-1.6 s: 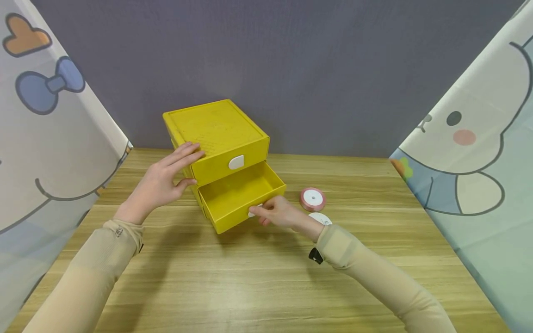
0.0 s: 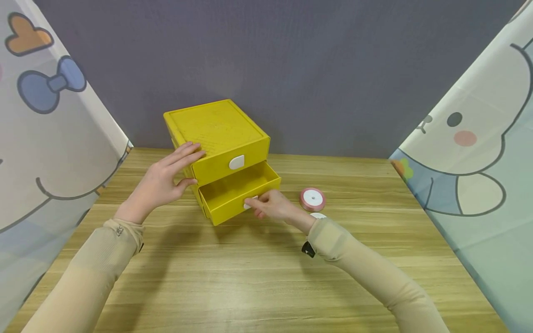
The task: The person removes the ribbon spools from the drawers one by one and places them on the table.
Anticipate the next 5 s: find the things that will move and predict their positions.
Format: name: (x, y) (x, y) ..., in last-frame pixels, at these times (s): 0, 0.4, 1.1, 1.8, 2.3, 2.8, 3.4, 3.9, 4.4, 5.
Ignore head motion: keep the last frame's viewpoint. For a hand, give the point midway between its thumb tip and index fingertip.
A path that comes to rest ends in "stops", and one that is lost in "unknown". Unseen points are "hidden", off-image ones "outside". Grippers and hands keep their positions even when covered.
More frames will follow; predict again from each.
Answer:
yellow middle drawer with white handle: (241, 196) (240, 195) (239, 194) (238, 192) (237, 191) (237, 191) (236, 190) stops
right hand: (247, 209) (246, 208) (243, 205) (241, 202) (240, 201) (239, 200) (238, 199) (237, 195) (235, 194) (233, 192)

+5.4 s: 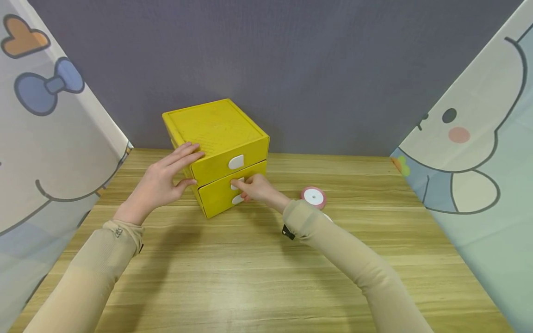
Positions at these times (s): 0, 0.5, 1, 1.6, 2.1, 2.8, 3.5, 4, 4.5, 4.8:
right hand: (233, 190) (232, 190) (231, 189) (234, 193) (235, 197) (235, 206) (234, 207) (234, 207) (236, 211) (239, 214)

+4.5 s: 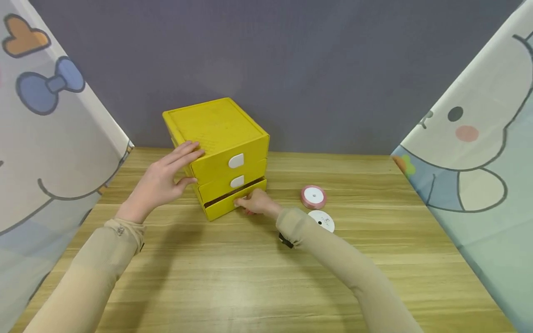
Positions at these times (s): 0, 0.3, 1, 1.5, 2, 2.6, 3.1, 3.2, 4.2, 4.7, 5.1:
yellow bottom drawer with white handle: (235, 201) (237, 202) (240, 205) (242, 208) (243, 211) (246, 214) (247, 217) stops
white spool of cream ribbon: hidden (236, 191) (237, 194) (241, 198) (244, 200) (247, 206) (250, 210) (250, 211) (252, 215) stops
right hand: (236, 210) (239, 214) (243, 221) (249, 228) (252, 232) (256, 239) (260, 245) (261, 246) (264, 252) (273, 250) (275, 237)

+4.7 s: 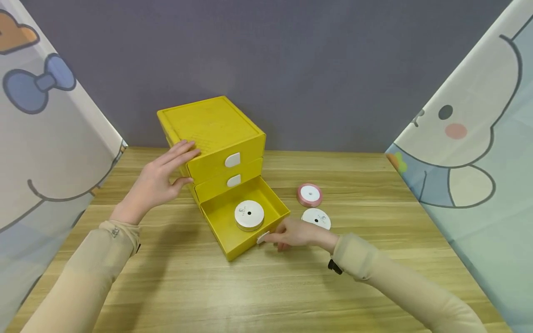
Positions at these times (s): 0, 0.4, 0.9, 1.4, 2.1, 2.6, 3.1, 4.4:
right hand: (270, 249) (273, 235) (256, 222) (236, 213) (231, 204) (234, 206) (233, 214) (242, 220)

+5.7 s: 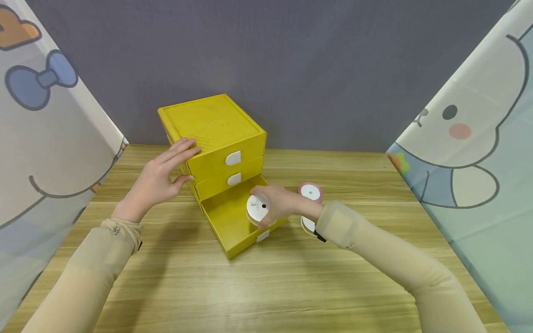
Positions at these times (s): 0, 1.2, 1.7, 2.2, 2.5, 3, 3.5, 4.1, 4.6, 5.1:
white spool of cream ribbon: (261, 208) (305, 225) (319, 239) (323, 250) (324, 252) (325, 255) stops
right hand: (253, 214) (301, 231) (314, 245) (318, 256) (320, 259) (319, 262) (318, 264) (317, 263) (319, 253) (304, 245)

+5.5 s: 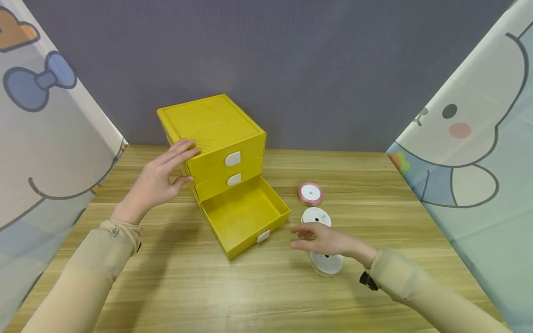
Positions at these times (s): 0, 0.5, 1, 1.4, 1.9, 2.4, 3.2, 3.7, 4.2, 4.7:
yellow bottom drawer with white handle: (246, 216) (246, 216) (246, 216) (245, 218) (245, 217) (243, 214) (238, 209) (237, 205) (235, 203) (235, 201)
right hand: (292, 242) (275, 247) (269, 248) (263, 248) (262, 246) (257, 239) (248, 227) (244, 219) (242, 214) (239, 210)

